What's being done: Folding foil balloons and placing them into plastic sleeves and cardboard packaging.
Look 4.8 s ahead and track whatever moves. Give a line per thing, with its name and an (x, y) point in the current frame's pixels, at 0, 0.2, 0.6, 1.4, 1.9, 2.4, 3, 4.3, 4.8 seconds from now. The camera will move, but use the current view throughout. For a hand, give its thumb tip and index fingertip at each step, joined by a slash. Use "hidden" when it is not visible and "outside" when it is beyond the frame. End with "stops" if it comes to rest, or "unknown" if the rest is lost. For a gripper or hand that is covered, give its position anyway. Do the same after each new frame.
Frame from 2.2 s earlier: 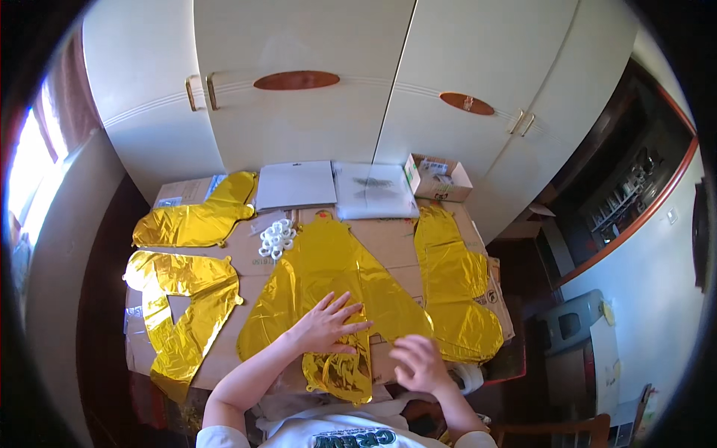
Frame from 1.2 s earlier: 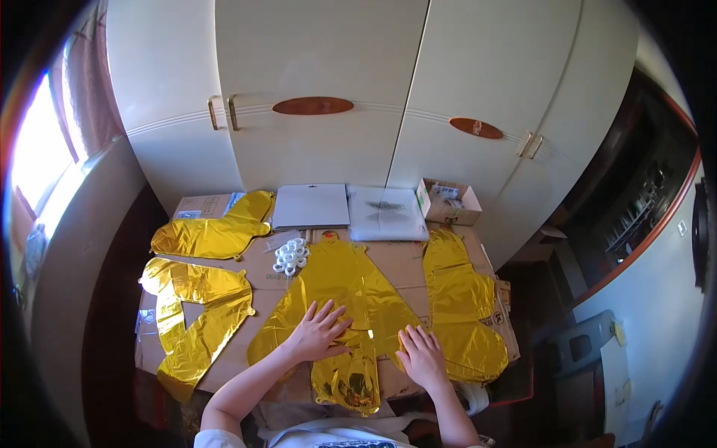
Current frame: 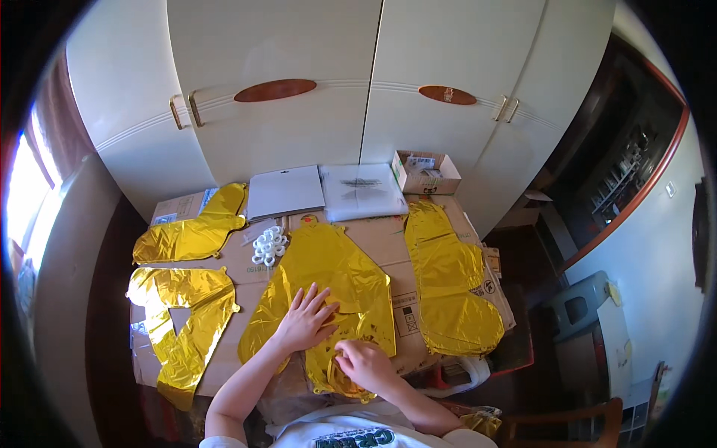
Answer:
left hand: (336, 329)/(335, 303) (332, 328)/(333, 305) (334, 328)/(334, 307) (327, 321)/(328, 313) (320, 317)/(316, 314) (320, 317)/(315, 315) (319, 318)/(313, 316) (347, 271)/(333, 263) (342, 271)/(334, 267)
right hand: (338, 357)/(340, 348) (363, 344)/(372, 319) (386, 354)/(378, 329) (354, 366)/(344, 353) (358, 363)/(352, 349) (380, 330)/(362, 322) (379, 336)/(364, 328) stops

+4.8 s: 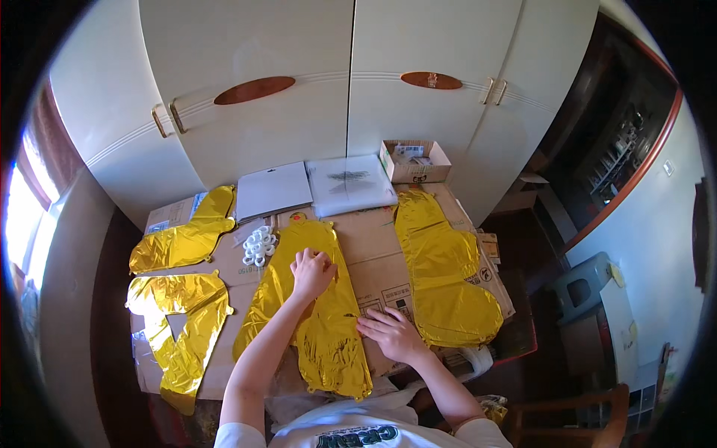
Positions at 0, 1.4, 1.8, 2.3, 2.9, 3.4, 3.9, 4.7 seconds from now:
left hand: (334, 267)/(326, 263) (340, 247)/(331, 243) (358, 309)/(356, 288) (353, 283)/(342, 258) (349, 282)/(337, 238) (348, 293)/(336, 237) (348, 293)/(336, 238) unknown
right hand: (374, 334)/(359, 325) (375, 333)/(360, 327) (374, 335)/(360, 328) (374, 334)/(361, 327) (374, 335)/(361, 328) (370, 291)/(353, 284) (367, 287)/(353, 285) (376, 325)/(363, 321)

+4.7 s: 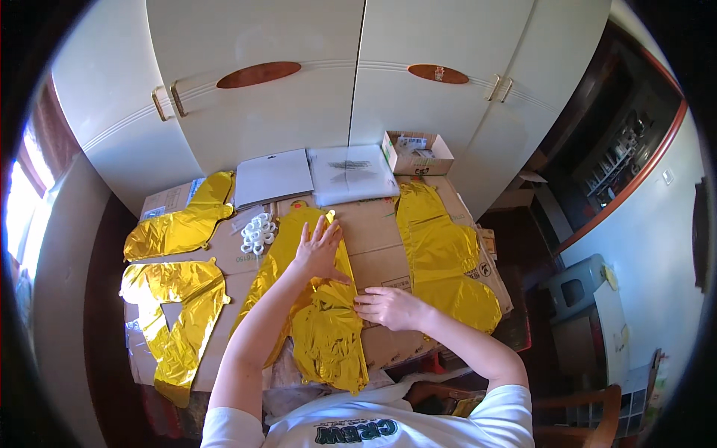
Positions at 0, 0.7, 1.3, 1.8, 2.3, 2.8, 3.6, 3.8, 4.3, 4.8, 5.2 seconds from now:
right hand: (375, 317)/(361, 313) (378, 330)/(366, 324) (372, 322)/(362, 320) (354, 288)/(353, 277) (358, 315)/(355, 280) (360, 314)/(361, 294) (360, 315)/(359, 295) (360, 315)/(359, 295) (361, 315)/(359, 296) (361, 315)/(359, 295) (367, 317)/(362, 306)

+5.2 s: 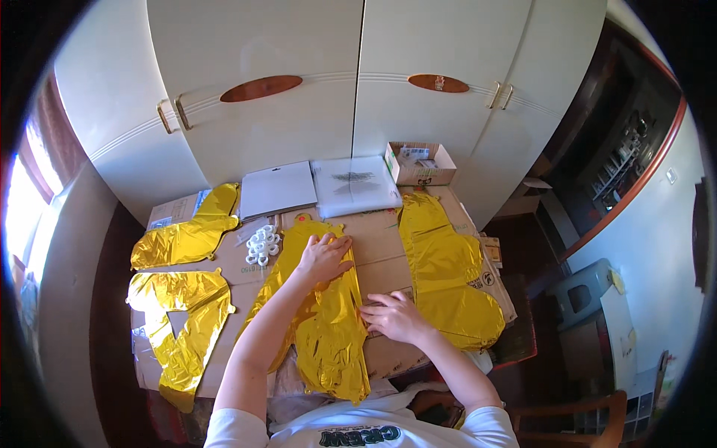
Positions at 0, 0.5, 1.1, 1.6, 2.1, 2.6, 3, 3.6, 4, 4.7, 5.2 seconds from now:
left hand: (351, 265)/(348, 241) (352, 262)/(348, 239) (296, 293)/(287, 267) (301, 312)/(292, 285) (307, 312)/(298, 286) (305, 310)/(298, 284) (302, 312)/(297, 289) (291, 266)/(295, 266) (294, 261)/(298, 264) (294, 312)/(291, 293) (321, 367)/(317, 344)
right hand: (370, 327)/(365, 316) (377, 344)/(373, 337) (360, 295)/(362, 273) (351, 277)/(353, 257) (353, 278)/(354, 259) (353, 275)/(353, 256) (349, 277)/(349, 259) (345, 267)/(347, 249) (346, 265)/(348, 247) (353, 276)/(355, 255) (353, 314)/(352, 291)

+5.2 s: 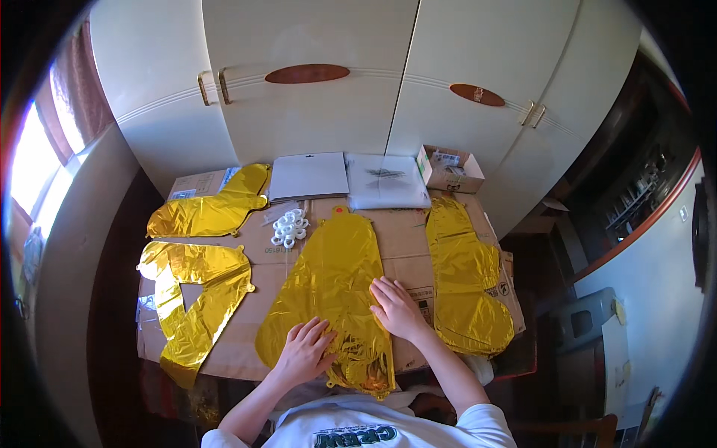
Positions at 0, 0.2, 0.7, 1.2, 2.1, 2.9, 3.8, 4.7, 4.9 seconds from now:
left hand: (334, 356)/(334, 333) (316, 346)/(307, 324) (276, 345)/(263, 343) (352, 352)/(344, 349) (337, 301)/(329, 262) (337, 305)/(326, 262) (345, 303)/(331, 261) (340, 297)/(327, 255) (340, 298)/(326, 255)
right hand: (372, 307)/(374, 284) (372, 307)/(375, 285) (365, 322)/(363, 302) (355, 328)/(356, 316) (371, 321)/(368, 319) (372, 323)/(369, 318) (347, 339)/(339, 326) (345, 343)/(330, 331) (360, 316)/(350, 300)

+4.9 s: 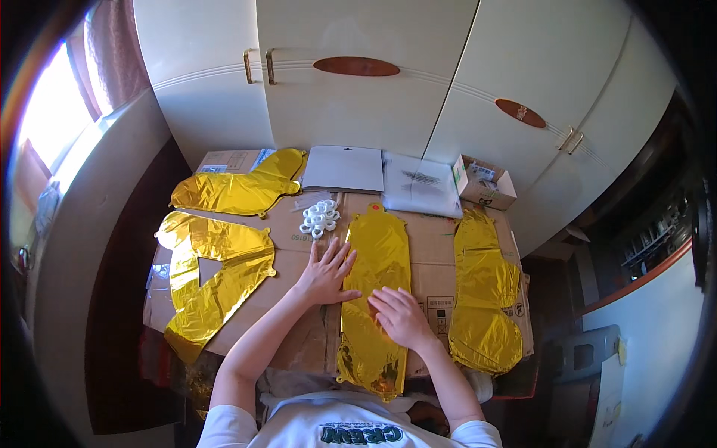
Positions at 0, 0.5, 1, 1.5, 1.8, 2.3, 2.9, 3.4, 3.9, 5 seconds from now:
right hand: (377, 316)/(370, 299) (378, 317)/(368, 304) (379, 318)/(368, 307) (379, 317)/(368, 307) (379, 318)/(367, 306) (380, 318)/(368, 308) (350, 336)/(342, 320) (351, 344)/(339, 333) stops

